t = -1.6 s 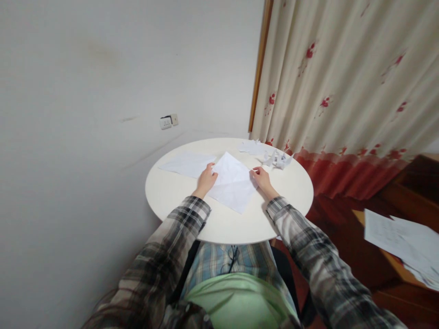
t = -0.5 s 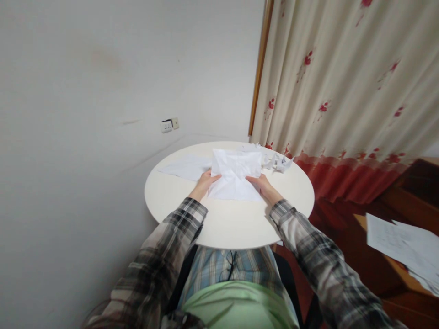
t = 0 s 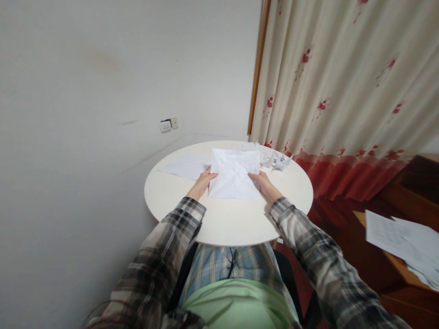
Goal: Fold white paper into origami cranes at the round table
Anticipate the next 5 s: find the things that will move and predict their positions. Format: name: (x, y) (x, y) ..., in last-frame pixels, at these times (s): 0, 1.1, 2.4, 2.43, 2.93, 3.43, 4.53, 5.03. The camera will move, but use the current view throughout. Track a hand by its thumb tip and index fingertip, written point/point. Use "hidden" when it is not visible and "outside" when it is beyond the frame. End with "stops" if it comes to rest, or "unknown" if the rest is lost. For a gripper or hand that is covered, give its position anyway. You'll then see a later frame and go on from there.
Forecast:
white origami paper sheet: (235, 175) (234, 177) (234, 182) (233, 182) (232, 187) (238, 182) (229, 176) (229, 183)
left hand: (220, 175)/(220, 172) (223, 176)/(223, 170) (213, 177)/(215, 174) (213, 177)/(215, 174) (205, 166)/(210, 166) (221, 179)/(224, 180) (233, 182)/(233, 176) (217, 172)/(215, 169)
right hand: (248, 175)/(248, 170) (245, 177)/(244, 171) (253, 176)/(251, 175) (253, 177)/(251, 176) (254, 181)/(248, 181) (261, 170)/(257, 169) (235, 184)/(235, 177) (240, 181)/(237, 179)

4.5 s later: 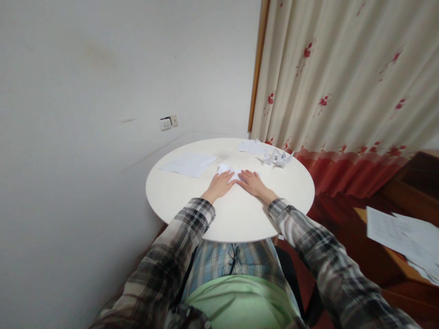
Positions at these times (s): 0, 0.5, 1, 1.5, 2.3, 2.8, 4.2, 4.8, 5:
white origami paper sheet: (231, 175) (231, 181) (236, 180) (235, 179) (235, 183) (239, 183) (234, 185) stops
left hand: (236, 181)/(235, 174) (219, 170)/(217, 168) (217, 167)/(217, 167) (215, 165)/(215, 167) (213, 173)/(213, 166) (237, 182)/(236, 175) (232, 180)/(231, 174) (232, 181)/(234, 175) (232, 180)/(234, 176)
right hand: (238, 182)/(238, 176) (243, 179)/(239, 177) (256, 169)/(259, 166) (256, 170)/(260, 166) (256, 173)/(258, 170) (255, 173)/(256, 168) (234, 181)/(233, 176) stops

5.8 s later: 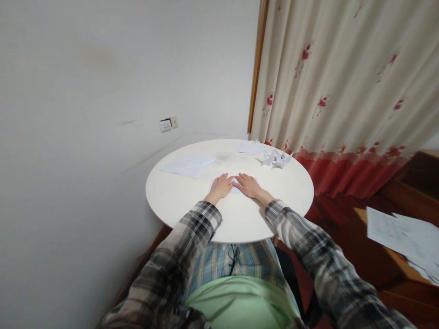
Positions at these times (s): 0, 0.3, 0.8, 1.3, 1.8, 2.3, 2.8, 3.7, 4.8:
left hand: (232, 183)/(234, 177) (233, 182)/(232, 177) (229, 180)/(221, 174) (226, 179)/(213, 174) (234, 182)/(237, 180) (235, 183)/(235, 179) (236, 184)/(233, 178) (232, 181)/(232, 178) (230, 182)/(237, 180)
right hand: (234, 184)/(235, 177) (234, 184)/(236, 177) (237, 182)/(243, 175) (241, 180)/(255, 173) (244, 179)/(252, 176) (251, 173)/(259, 168) (246, 182)/(241, 173) (236, 185)/(235, 185) (242, 180)/(238, 181)

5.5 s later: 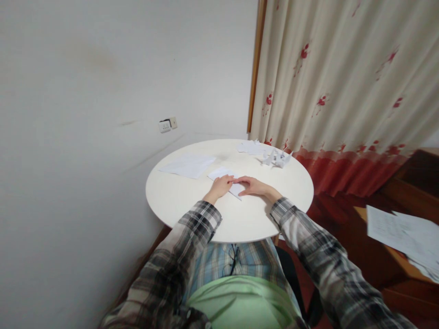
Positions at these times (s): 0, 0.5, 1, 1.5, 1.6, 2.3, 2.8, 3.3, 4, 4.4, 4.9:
white origami paper sheet: (233, 186) (233, 185) (234, 186) (233, 183) (233, 183) (233, 174) (236, 171) (236, 174) (236, 174) (236, 163) (241, 178)
left hand: (230, 182)/(236, 179) (229, 181)/(237, 179) (231, 183)/(238, 181) (240, 187)/(238, 181) (241, 188)/(238, 181) (241, 186)/(239, 182) (234, 182)/(238, 182) (236, 182)/(237, 182) (231, 179)/(233, 180) (225, 169)/(225, 166) (228, 178)/(227, 176)
right hand: (240, 196)/(234, 183) (239, 186)/(237, 180) (239, 184)/(238, 179) (242, 182)/(240, 179) (242, 181)/(240, 179) (242, 179)/(243, 180) (243, 177)/(243, 180) (242, 177)/(243, 181) (241, 179)/(246, 173) (245, 175)/(254, 166) (252, 175)/(251, 171)

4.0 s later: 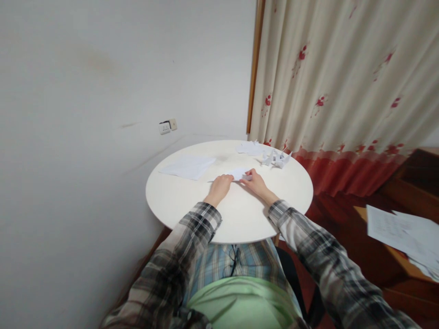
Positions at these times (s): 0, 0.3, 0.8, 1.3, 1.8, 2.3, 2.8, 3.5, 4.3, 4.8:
white origami paper sheet: (235, 175) (235, 164) (241, 179) (239, 180) (238, 182) stops
left hand: (231, 180)/(233, 181) (225, 170)/(225, 168) (228, 179)/(227, 177) (228, 182)/(228, 179) (226, 180)/(229, 181) (234, 184)/(234, 179) (236, 185)/(234, 178) (238, 187)/(236, 179) (230, 183)/(232, 175) (227, 183)/(229, 173)
right hand: (241, 180)/(246, 174) (245, 176)/(254, 167) (251, 176)/(251, 172) unknown

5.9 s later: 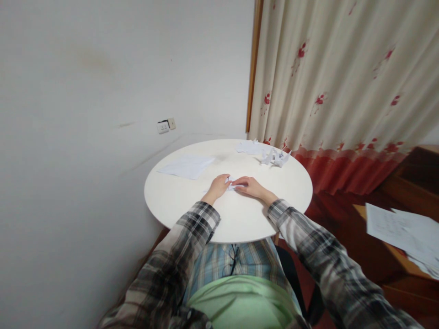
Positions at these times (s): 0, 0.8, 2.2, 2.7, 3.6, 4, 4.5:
right hand: (237, 188)/(232, 186) (241, 185)/(235, 181) (237, 184)/(231, 179) (239, 181)/(233, 180) stops

